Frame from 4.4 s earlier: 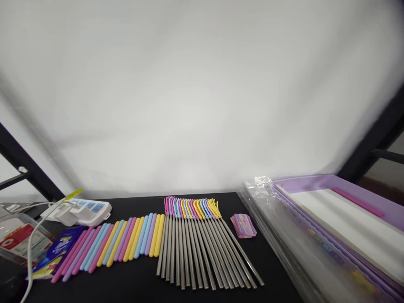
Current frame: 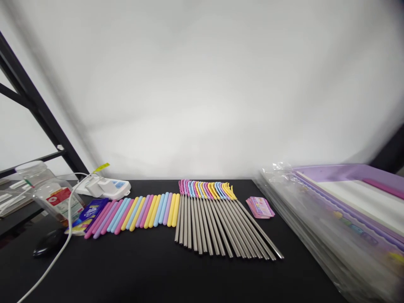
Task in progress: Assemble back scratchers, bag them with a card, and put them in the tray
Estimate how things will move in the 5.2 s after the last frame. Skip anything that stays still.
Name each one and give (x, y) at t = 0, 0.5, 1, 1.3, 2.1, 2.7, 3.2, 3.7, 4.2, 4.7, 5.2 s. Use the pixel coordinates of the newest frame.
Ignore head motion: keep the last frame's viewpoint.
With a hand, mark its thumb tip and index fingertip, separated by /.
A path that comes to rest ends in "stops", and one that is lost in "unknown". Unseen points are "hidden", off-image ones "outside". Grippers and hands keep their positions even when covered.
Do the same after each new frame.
metal telescopic rod with yellow claw: (254, 221) (254, 221) (254, 221) (254, 221) (246, 209) (240, 206) (240, 206) (215, 181) stops
yellow handle grip: (175, 210) (175, 210) (175, 210) (175, 210) (175, 210) (174, 222) (172, 234) (170, 238) (170, 240) (162, 249) (151, 253)

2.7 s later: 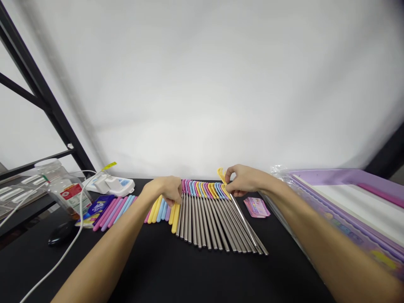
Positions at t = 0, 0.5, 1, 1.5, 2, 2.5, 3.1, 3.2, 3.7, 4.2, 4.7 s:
metal telescopic rod with yellow claw: (237, 206) (237, 206) (214, 182) (215, 181) (214, 183) (215, 183) (226, 161) (228, 159) (238, 156) (248, 152) (238, 161)
yellow handle grip: (175, 218) (174, 228) (173, 231) (172, 233) (165, 241) (155, 244) (173, 203) (180, 202) (206, 194) (205, 182) (204, 180)
left hand: (177, 203)/(178, 201) (178, 210)/(178, 211) (175, 234)/(177, 222) (173, 244)/(179, 232) (167, 248)/(180, 227) (162, 251)/(177, 227) (180, 206)/(186, 202) (190, 203)/(191, 201) (215, 185)/(203, 191) (215, 175)/(208, 182) (222, 174)/(214, 187)
right hand: (229, 192)/(225, 184) (228, 193)/(226, 184) (216, 172)/(222, 163) (217, 171)/(223, 161) (214, 173)/(220, 164) (214, 172)/(220, 164) (227, 154)/(227, 154) (231, 151)/(231, 152) (242, 144)/(245, 147) (253, 144)/(255, 147) (240, 154)/(242, 158)

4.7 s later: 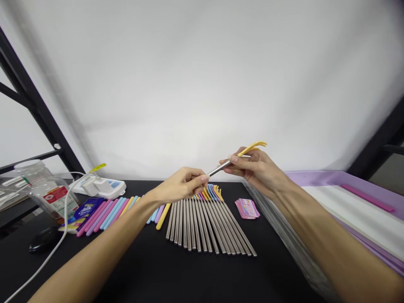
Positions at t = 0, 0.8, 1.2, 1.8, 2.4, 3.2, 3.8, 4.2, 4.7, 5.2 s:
metal telescopic rod with yellow claw: (229, 163) (223, 174) (225, 178) (223, 181) (221, 182) (223, 181) (215, 171) (209, 172) (202, 168) (199, 175)
yellow handle grip: (193, 183) (190, 178) (192, 179) (192, 182) (195, 181) (179, 181) (153, 170) (141, 170) (117, 167) (128, 178)
left hand: (212, 177)/(205, 190) (202, 180)/(202, 177) (203, 181)/(201, 183) (202, 183)/(200, 180) (208, 183)/(202, 180) (200, 183)/(197, 181) (189, 172)/(185, 174) (183, 171)/(182, 172) (174, 167)/(173, 169) (194, 175)/(191, 177)
right hand: (230, 157)/(232, 160) (229, 177)/(236, 184) (232, 181)/(242, 191) (227, 186)/(246, 196) (225, 187)/(245, 192) (228, 185)/(245, 194) (225, 178)/(248, 181) (226, 175)/(244, 182) (237, 171)/(249, 175) (224, 175)/(229, 177)

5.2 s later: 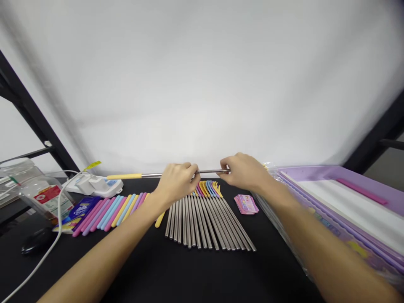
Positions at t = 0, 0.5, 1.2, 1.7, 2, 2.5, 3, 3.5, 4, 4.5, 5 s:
metal telescopic rod with yellow claw: (198, 172) (208, 176) (220, 167) (214, 172) (216, 165) (201, 160) (195, 160) (200, 160) (198, 162) (204, 159) (214, 162)
yellow handle grip: (124, 176) (158, 182) (179, 167) (189, 172) (176, 166) (114, 160) (100, 163) (109, 163) (110, 165) (116, 161) (127, 168)
left hand: (193, 171)/(189, 174) (202, 179)/(204, 172) (190, 169)/(187, 168) (200, 173)/(195, 172) (187, 169)/(182, 168) (167, 161)/(163, 158) (172, 159)/(170, 162) (174, 161)/(173, 164) (171, 163)/(171, 166) (167, 161)/(167, 158) (164, 164)/(164, 165)
right hand: (223, 171)/(229, 174) (224, 172)/(227, 174) (235, 170)/(242, 174) (223, 175)/(226, 181) (224, 167)/(234, 174) (246, 163)/(255, 170) (244, 164)/(256, 169) (251, 165)/(263, 169) (254, 167)/(265, 163) (257, 164)/(267, 166) (271, 165)/(283, 161)

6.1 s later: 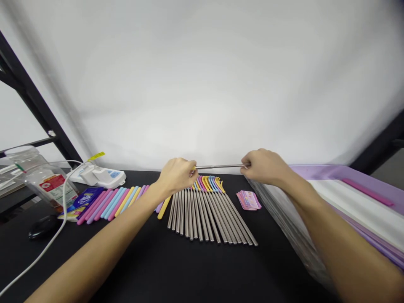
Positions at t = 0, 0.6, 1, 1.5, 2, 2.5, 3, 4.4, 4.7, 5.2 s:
metal telescopic rod with yellow claw: (227, 166) (219, 162) (211, 157) (197, 156) (201, 155) (211, 157) (212, 154) (223, 170) (226, 168) (230, 170)
yellow handle grip: (181, 169) (165, 161) (131, 154) (104, 147) (111, 149) (125, 154) (128, 148) (198, 171) (199, 169) (204, 172)
left hand: (193, 170)/(188, 175) (174, 162)/(172, 165) (167, 156)/(166, 157) (172, 152)/(171, 154) (164, 153)/(163, 156) (186, 164)/(196, 154) (170, 151)/(172, 144) (202, 174)/(201, 169) (207, 171)/(205, 169) (213, 175)/(212, 175)
right hand: (248, 169)/(253, 174) (234, 164)/(249, 174) (244, 161)/(262, 171) (244, 163)/(259, 172) (254, 165)/(268, 169) (259, 163)/(275, 167) (261, 163)/(277, 169) (229, 170)/(234, 177) (231, 170)/(240, 178) (235, 173)/(241, 180)

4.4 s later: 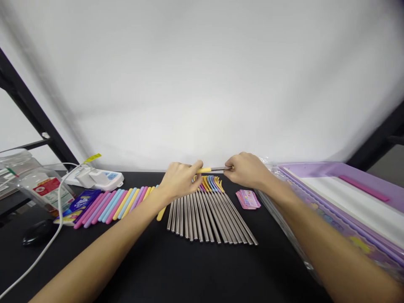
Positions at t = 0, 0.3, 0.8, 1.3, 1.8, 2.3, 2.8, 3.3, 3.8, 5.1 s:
metal telescopic rod with yellow claw: (222, 169) (225, 168) (228, 169) (243, 178) (251, 183) (249, 182) (236, 167) (222, 177) (215, 181) (224, 157)
yellow handle grip: (197, 171) (198, 169) (202, 171) (214, 189) (222, 190) (218, 190) (205, 178) (191, 178) (185, 181) (198, 175)
clear plastic bag: (297, 215) (297, 215) (297, 215) (297, 215) (305, 214) (310, 209) (307, 193) (246, 161) (245, 166) (229, 159)
left hand: (200, 174)/(200, 169) (206, 170)/(204, 168) (212, 174)/(211, 174) (228, 187)/(227, 186) (233, 192)/(234, 189) (231, 189)/(230, 188) (221, 177)/(221, 179) (206, 182)/(202, 186) (204, 184)/(197, 191) (212, 169)/(206, 174)
right hand: (228, 169)/(233, 176) (229, 169)/(239, 177) (234, 172)/(240, 178) (284, 181)/(290, 177) (282, 191)/(296, 188) (303, 180)/(294, 176) (274, 166)/(285, 171) (251, 153)/(257, 128) (255, 145)/(261, 138) (240, 152)/(241, 139)

